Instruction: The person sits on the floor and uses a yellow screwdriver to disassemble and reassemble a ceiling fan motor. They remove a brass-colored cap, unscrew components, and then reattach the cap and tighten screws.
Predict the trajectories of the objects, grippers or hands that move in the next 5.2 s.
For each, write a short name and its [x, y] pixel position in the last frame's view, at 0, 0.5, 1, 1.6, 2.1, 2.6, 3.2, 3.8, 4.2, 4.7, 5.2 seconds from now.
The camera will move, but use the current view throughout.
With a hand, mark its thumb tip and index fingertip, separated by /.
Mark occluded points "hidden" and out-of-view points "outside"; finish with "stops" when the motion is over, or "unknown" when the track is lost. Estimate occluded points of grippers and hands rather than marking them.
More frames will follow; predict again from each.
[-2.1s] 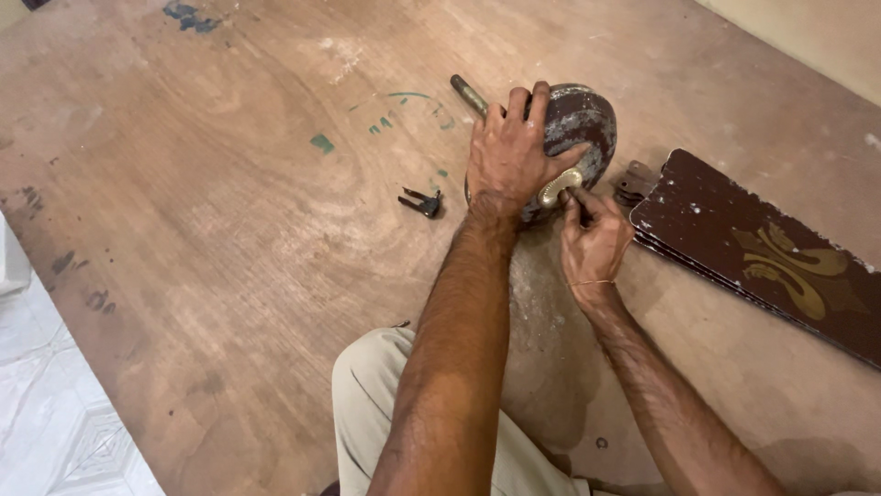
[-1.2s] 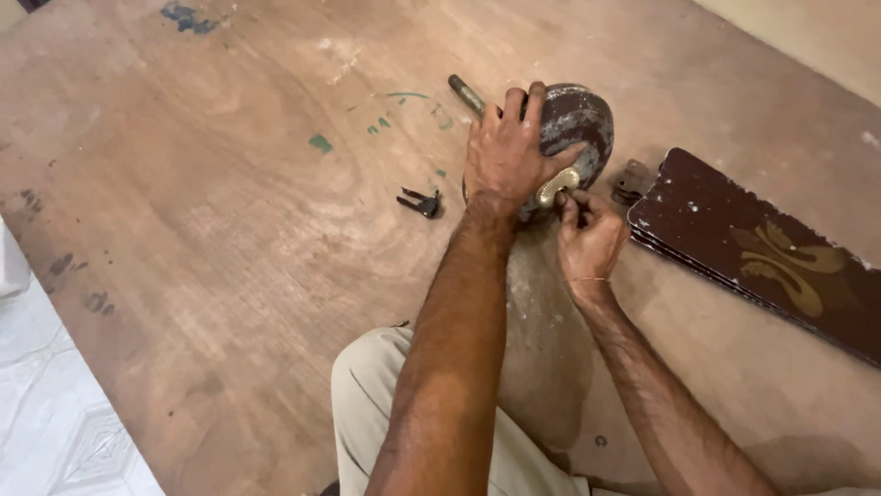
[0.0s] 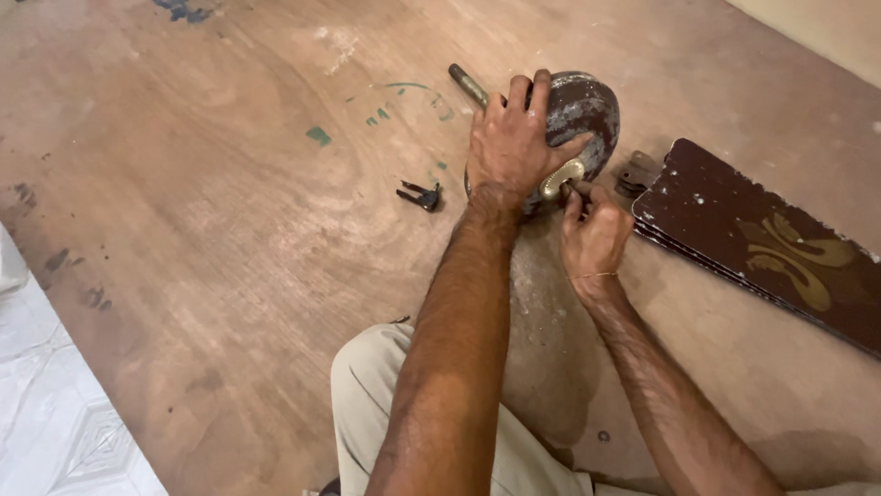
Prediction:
brown ceiling fan motor with rod: [552, 139] [553, 141] [550, 140] [548, 139] [548, 137] [549, 137] [546, 135] [554, 137] [539, 151] [536, 146] [536, 145]
yellow screwdriver: hidden hidden hidden hidden hidden hidden hidden [629, 367] [608, 352] [588, 240] [582, 228]
left hand: [587, 142]/[539, 73] [590, 143]/[541, 75] [586, 141]/[539, 73] [585, 140]/[535, 72] [586, 139]/[536, 72] [587, 138]/[536, 70] [586, 138]/[538, 66] [596, 142]/[541, 69] [567, 199]/[546, 70] [555, 205]/[548, 93] [566, 194]/[553, 89]
right hand: [575, 194]/[578, 184] [579, 190]/[575, 187] [572, 180]/[566, 193] [566, 183]/[568, 186] [568, 188]/[573, 176] [572, 190]/[574, 180] [569, 185]/[562, 183] [622, 246]/[617, 248] [606, 372]/[623, 356] [583, 257]/[586, 259] [572, 232]/[577, 226]

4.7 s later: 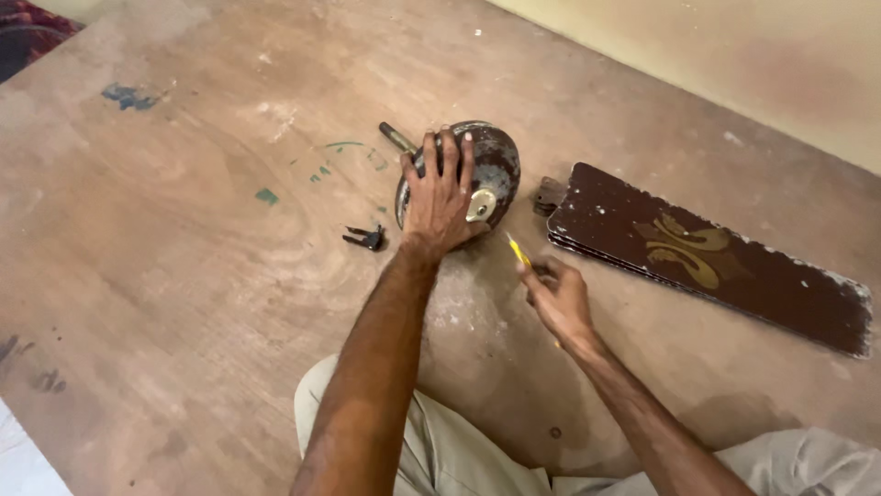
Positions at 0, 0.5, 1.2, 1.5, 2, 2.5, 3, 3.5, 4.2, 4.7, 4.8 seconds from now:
yellow screwdriver: [519, 254] [509, 243] [503, 239] [506, 237] [498, 227] stops
right hand: [519, 269]/[523, 272] [504, 248]/[509, 243] [508, 249]/[512, 232] [509, 241]/[506, 234] [503, 233]/[501, 239] [513, 231]/[508, 246] stops

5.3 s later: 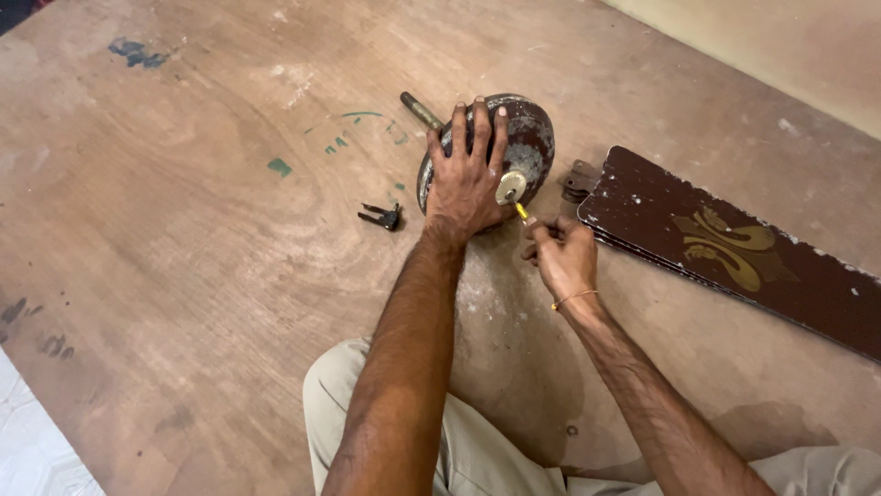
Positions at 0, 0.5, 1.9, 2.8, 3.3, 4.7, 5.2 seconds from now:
brown ceiling fan motor with rod: [487, 160] [488, 159] [486, 158] [485, 163] [485, 166] [507, 186] [517, 257]
yellow screwdriver: [524, 215] [531, 222] [525, 219] [520, 212] [524, 216] [611, 298] [612, 267]
left hand: [516, 204]/[498, 109] [516, 201]/[498, 109] [518, 191]/[497, 109] [518, 194]/[497, 112] [519, 201]/[493, 117] [525, 207]/[505, 138] [534, 309]/[564, 281]
right hand: [535, 225]/[534, 230] [529, 228]/[536, 225] [524, 224]/[529, 225] [526, 220]/[525, 223] [535, 213]/[521, 224] [601, 301]/[597, 314] [580, 257]/[583, 279]

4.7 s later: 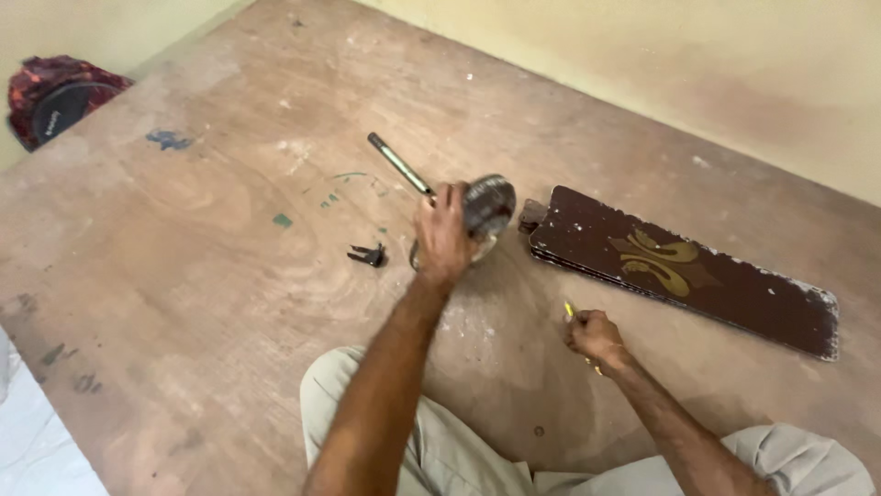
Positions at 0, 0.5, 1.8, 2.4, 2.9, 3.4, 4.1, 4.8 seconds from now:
brown ceiling fan motor with rod: [465, 218] [479, 274] [490, 290] stops
yellow screwdriver: [570, 313] [556, 278] [524, 349] [535, 322] [531, 331] [515, 315] stops
left hand: [481, 234]/[459, 182] [496, 315]/[515, 287] [513, 292]/[471, 261] [491, 303]/[468, 267] [505, 316]/[471, 283] [506, 312]/[472, 269] [507, 303]/[472, 269] [508, 303]/[473, 281]
right hand: [561, 316]/[561, 329] [528, 270]/[537, 291] [514, 358]/[511, 365] [532, 337]/[532, 312] [530, 343]/[531, 335] [516, 326]/[520, 317] stops

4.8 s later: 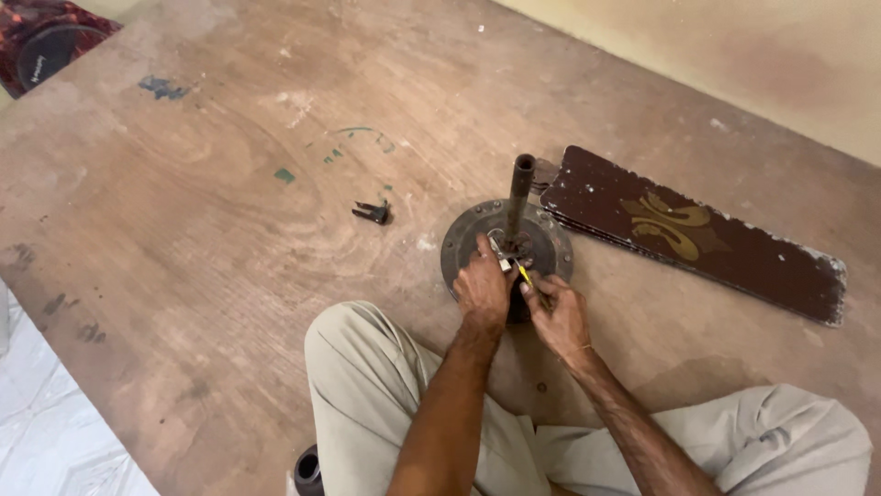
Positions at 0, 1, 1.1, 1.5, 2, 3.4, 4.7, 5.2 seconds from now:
yellow screwdriver: [526, 276] [524, 268] [524, 267] [521, 269] [522, 270] [563, 277] stops
left hand: [519, 268]/[483, 245] [515, 267]/[486, 239] [510, 266]/[486, 239] [502, 266]/[486, 241] [501, 266]/[485, 242] [510, 268]/[485, 221] [505, 262]/[502, 262] [507, 263]/[504, 265]
right hand: [527, 289]/[533, 277] [524, 272]/[518, 276] [527, 274]/[519, 279] [529, 272]/[519, 279] [524, 273]/[520, 279] [531, 282]/[560, 271] stops

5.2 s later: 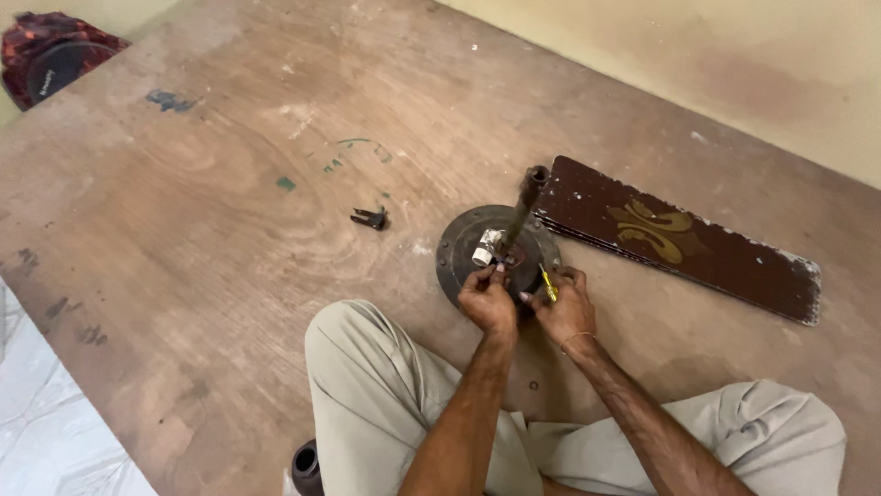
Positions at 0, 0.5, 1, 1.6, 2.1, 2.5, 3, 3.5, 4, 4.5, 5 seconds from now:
brown ceiling fan motor with rod: [498, 259] [498, 256] [499, 254] [492, 242] stops
yellow screwdriver: [548, 284] [548, 292] [536, 300] [530, 285] [516, 261] [516, 258] [512, 253] [518, 264] [512, 256] [525, 264] [521, 264]
left hand: [499, 267]/[495, 268] [500, 265]/[496, 260] [495, 258]/[496, 255] [486, 244]/[485, 238] stops
right hand: [527, 300]/[546, 272] [523, 316]/[542, 268] [528, 317]/[536, 275] [520, 301]/[523, 260] [524, 270]/[517, 252] [522, 268]/[515, 249] [518, 262]/[511, 247] [519, 254]/[512, 263] [518, 263]/[518, 261] [519, 264]/[526, 257] [517, 268]/[526, 257]

